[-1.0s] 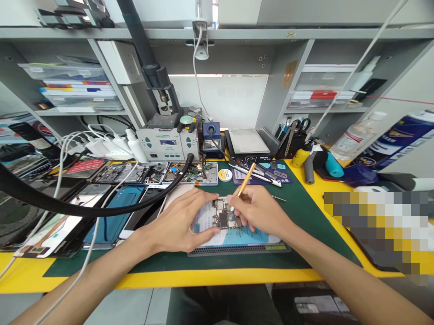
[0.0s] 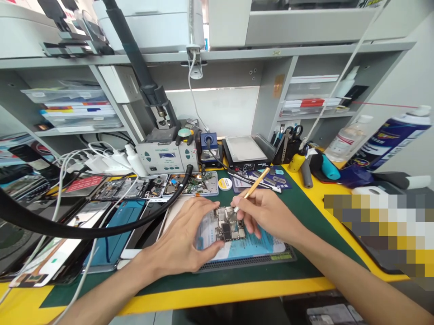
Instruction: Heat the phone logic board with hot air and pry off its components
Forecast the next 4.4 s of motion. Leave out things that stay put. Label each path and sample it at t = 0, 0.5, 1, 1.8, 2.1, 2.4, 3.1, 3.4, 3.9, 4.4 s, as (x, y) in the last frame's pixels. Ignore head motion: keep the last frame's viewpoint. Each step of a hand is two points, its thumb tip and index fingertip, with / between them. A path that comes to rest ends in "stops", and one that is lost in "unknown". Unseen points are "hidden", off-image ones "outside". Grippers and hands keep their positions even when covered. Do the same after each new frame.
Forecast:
gold-handled craft knife: (253, 188) (259, 197) (259, 198) (253, 200) (253, 200) (252, 200) (250, 203) (249, 202) (251, 198) (251, 198)
right hand: (229, 202)/(236, 208) (232, 214)/(238, 217) (231, 216)/(237, 217) (227, 217)/(229, 220) (227, 216)/(228, 219) (227, 218)/(228, 223) (227, 223)/(229, 227) (228, 222)/(230, 224) (232, 219)/(236, 222) (232, 218)/(235, 220)

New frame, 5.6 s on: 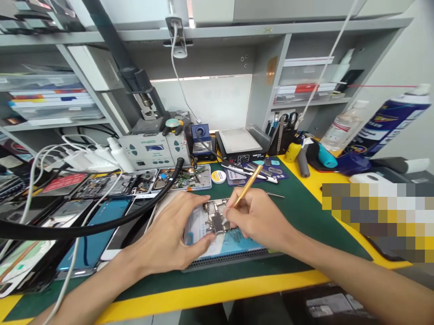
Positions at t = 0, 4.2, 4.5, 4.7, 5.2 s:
left hand: (208, 234)/(211, 201) outside outside outside outside

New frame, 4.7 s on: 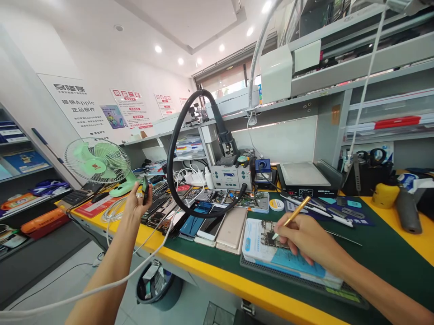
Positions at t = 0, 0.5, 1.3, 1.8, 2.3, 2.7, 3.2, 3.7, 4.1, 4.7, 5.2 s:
black smartphone: (145, 188) (155, 191) (155, 191) (156, 192) (157, 194) (157, 195) (156, 196) (154, 195) (158, 199) (159, 206) (162, 203)
left hand: (141, 181)/(149, 183) (143, 186)/(157, 184) (154, 189)/(159, 189) (150, 187)/(160, 186) (157, 204)/(160, 190) (155, 206)/(160, 192) (154, 197)/(161, 195) (153, 198)/(158, 195) (150, 195)/(162, 199) (153, 197)/(160, 205) (155, 202)/(150, 214)

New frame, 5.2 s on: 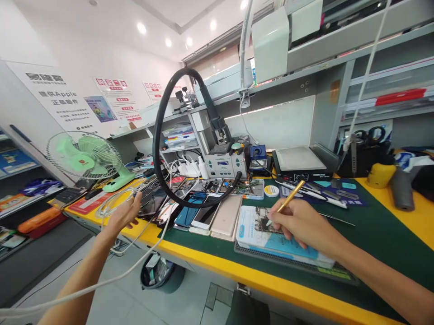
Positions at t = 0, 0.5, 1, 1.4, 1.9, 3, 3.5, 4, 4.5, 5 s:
right hand: (270, 216)/(271, 221) (269, 211)/(271, 216) (268, 210)/(271, 216) (267, 208)/(271, 214) (265, 207)/(269, 215) (264, 211)/(269, 220) (267, 214)/(268, 219) (270, 214)/(270, 217) (274, 216)/(273, 218) (273, 216)/(272, 216)

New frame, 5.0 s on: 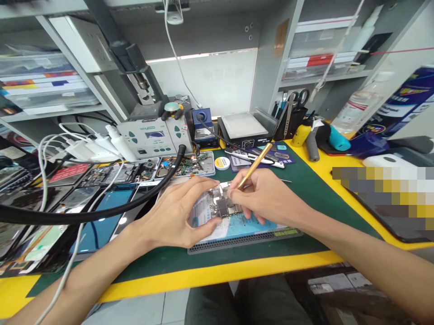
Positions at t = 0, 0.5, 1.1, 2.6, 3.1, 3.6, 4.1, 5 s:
gold-handled craft knife: (252, 169) (254, 168) (254, 167) (250, 172) (249, 173) (249, 174) (248, 177) (252, 172)
right hand: (233, 197)/(231, 196) (232, 192)/(230, 192) (231, 188)/(234, 191) (220, 189)/(229, 195) (220, 191)/(230, 197) (223, 197)/(230, 200) (225, 197)/(230, 200) (233, 198)/(235, 197)

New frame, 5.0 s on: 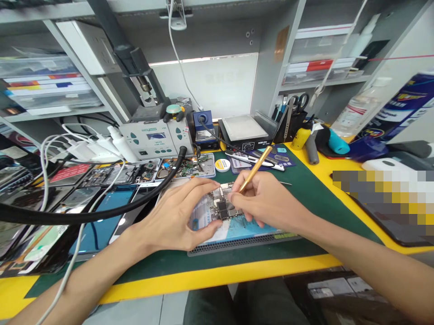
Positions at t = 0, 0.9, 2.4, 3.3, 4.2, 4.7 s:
right hand: (233, 200)/(235, 199) (233, 204)/(235, 201) (228, 207)/(230, 211) (226, 205)/(229, 208) (223, 200)/(229, 202) (221, 197)/(228, 199)

